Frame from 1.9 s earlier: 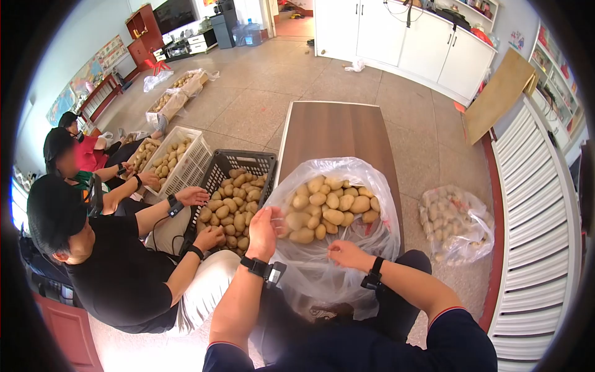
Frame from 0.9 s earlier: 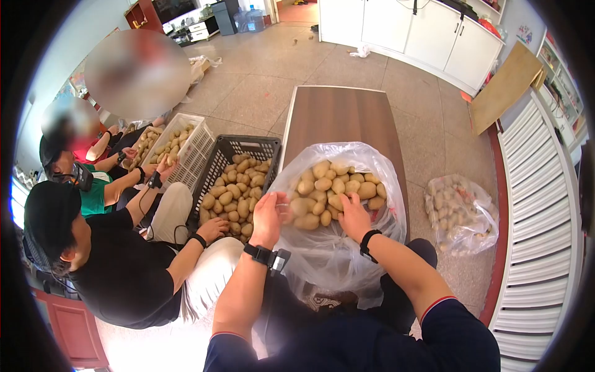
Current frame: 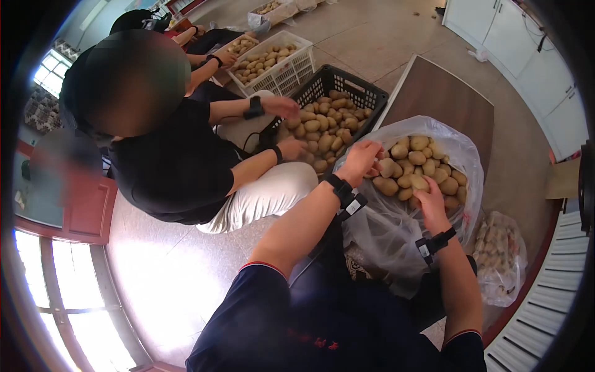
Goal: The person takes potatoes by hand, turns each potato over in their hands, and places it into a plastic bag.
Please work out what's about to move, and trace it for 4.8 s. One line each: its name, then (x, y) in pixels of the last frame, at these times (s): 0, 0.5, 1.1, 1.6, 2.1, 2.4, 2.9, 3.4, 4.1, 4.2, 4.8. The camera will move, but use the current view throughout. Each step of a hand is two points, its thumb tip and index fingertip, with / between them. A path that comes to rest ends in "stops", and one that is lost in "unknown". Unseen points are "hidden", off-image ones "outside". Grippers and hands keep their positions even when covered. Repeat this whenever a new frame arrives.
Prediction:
oval yellow potato: (419, 184) (383, 173) (340, 138) (330, 141) hidden hidden hidden hidden hidden hidden hidden
oblong yellow potato: hidden hidden hidden hidden hidden (420, 193) (387, 163) (354, 141) (359, 141) (361, 143) (347, 140)
left hand: (378, 143)/(383, 150) (393, 157)/(395, 170) (335, 125)/(341, 131) (328, 131)/(329, 132) (328, 134)/(330, 136) (356, 135)/(358, 137) (388, 152)/(393, 161) (350, 131)/(355, 133) (355, 131)/(361, 135) (357, 132)/(361, 135) (342, 135)/(348, 135)
right hand: (418, 189)/(423, 179) (401, 170)/(395, 176) (409, 202)/(416, 189) (412, 210)/(419, 197) (415, 212)/(420, 202) (424, 191)/(424, 187) (397, 159)/(391, 164) (480, 239)/(477, 240) (420, 299)/(421, 297) (420, 299)/(420, 298) (409, 315)/(411, 311)

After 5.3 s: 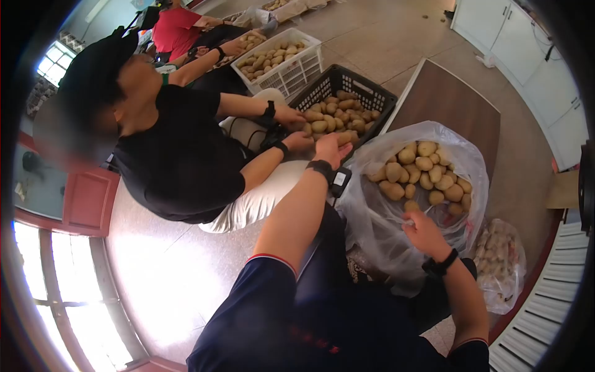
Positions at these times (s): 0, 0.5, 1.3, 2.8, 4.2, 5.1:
small round potato: (412, 206) (411, 190) (413, 191) (347, 142) hidden hidden
large oblong potato: (392, 190) (392, 190) (392, 190) hidden (413, 200) (388, 184)
left hand: (346, 137)/(345, 135) (349, 143)/(338, 134) (369, 141)/(368, 142) (344, 139)/(345, 134) (364, 140)/(366, 141) (399, 170)/(398, 177)
right hand: (406, 229)/(405, 218) (408, 209)/(410, 195) (408, 196)/(410, 187) (395, 199)/(391, 187) (409, 207)/(416, 198) (401, 178)/(394, 185)

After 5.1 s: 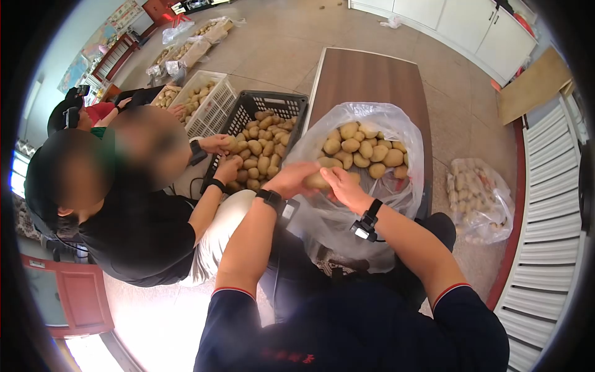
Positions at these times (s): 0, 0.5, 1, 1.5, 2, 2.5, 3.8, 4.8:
large oblong potato: (318, 179) (296, 155) (271, 155) hidden hidden hidden hidden hidden
small yellow potato: hidden (353, 178) (350, 190) (357, 188) (364, 185) (322, 171) (267, 158) hidden
left hand: (318, 163)/(322, 169) (286, 147)/(294, 149) (259, 154)/(263, 153) (258, 159)/(258, 156) (278, 154)/(282, 155) (299, 156)/(306, 159) (264, 153)/(268, 151) (252, 160)/(253, 158)
right hand: (323, 170)/(323, 178) (356, 179)/(356, 170) (356, 192)/(351, 183) (358, 202)/(352, 191) (359, 188)/(361, 182) (320, 173)/(322, 178) (373, 178)/(373, 164) (375, 195)/(372, 183)

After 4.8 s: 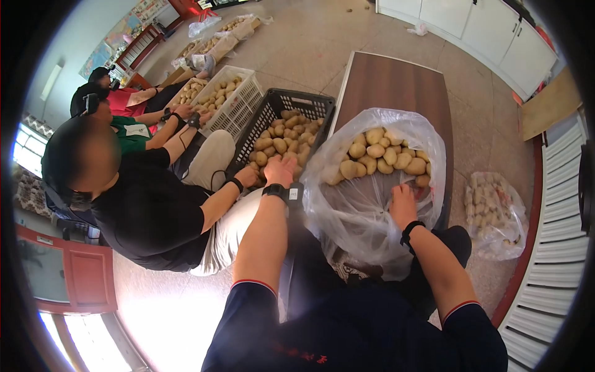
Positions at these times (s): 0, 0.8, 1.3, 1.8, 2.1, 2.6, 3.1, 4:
rounded tan potato: hidden (367, 186) (350, 180) (325, 158) (292, 158) (289, 161) (290, 163) hidden
potato with a dark spot: (416, 166) (416, 166) (416, 166) (416, 166) (416, 166) (413, 165) (407, 174) (395, 188)
left hand: (277, 157)/(278, 156) (329, 156)/(333, 160) (352, 168)/(357, 172) (320, 146)/(329, 149) (286, 149)/(293, 150) (282, 155)/(286, 154) (286, 157)/(288, 156) (289, 163)/(287, 163)
right hand: (396, 202)/(394, 190) (376, 183)/(369, 176) (360, 177)/(356, 173) (378, 185)/(377, 182) (407, 177)/(412, 169) (417, 171)/(419, 156) (411, 181)/(417, 170) (395, 198)/(402, 182)

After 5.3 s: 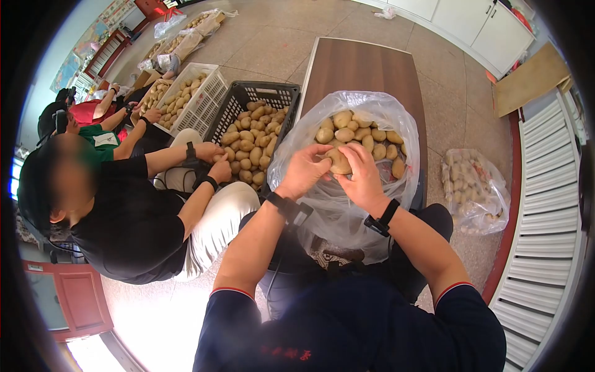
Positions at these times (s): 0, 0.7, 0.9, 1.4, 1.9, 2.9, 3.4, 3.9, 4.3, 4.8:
potato with a dark spot: (338, 161) (341, 153) (340, 153) (330, 155) (336, 220) hidden hidden hidden hidden hidden
left hand: (331, 161)/(333, 151) (329, 156)/(333, 141) (329, 158)/(333, 141) (320, 155)/(324, 146) (291, 146)/(298, 148) (301, 144)/(312, 151) (301, 146)/(313, 145) (271, 140)/(281, 140) (267, 139)/(275, 138) (266, 140)/(276, 139)
right hand: (342, 175)/(344, 148) (343, 167)/(346, 141) (342, 167)/(345, 139) (333, 168)/(336, 141) (333, 212)/(331, 220) (324, 181)/(321, 175) (331, 182)/(333, 172) (369, 168)/(375, 152) (372, 164)/(375, 147) (373, 169)/(376, 152)

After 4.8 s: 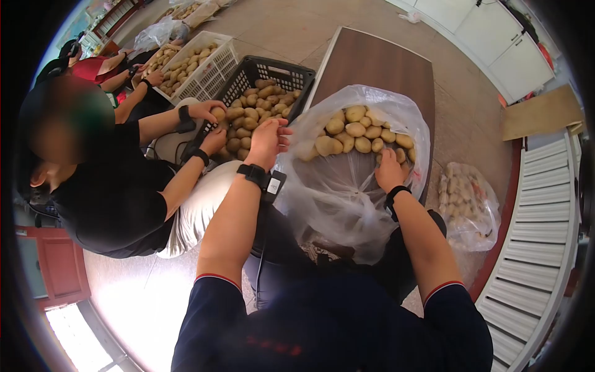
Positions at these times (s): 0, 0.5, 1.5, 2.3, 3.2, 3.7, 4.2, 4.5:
oval tan potato: (382, 157) (374, 161) (321, 148) (262, 137) hidden hidden hidden hidden
pale oval potato: hidden hidden (382, 158) (374, 164) (344, 162) (328, 153) (297, 129) (274, 127)
left hand: (276, 121)/(287, 122) (287, 124)/(295, 126) (321, 140)/(322, 140) (258, 132)/(261, 130) (306, 128)/(308, 131) (331, 140)/(334, 145) (296, 125)/(297, 122) (277, 133)/(267, 124)
right hand: (379, 169)/(384, 152) (372, 167)/(374, 157) (344, 174)/(344, 170) (370, 178)/(370, 166) (346, 160)/(344, 160) (336, 149)/(330, 153) (395, 162)/(402, 151) (396, 166)/(404, 152)

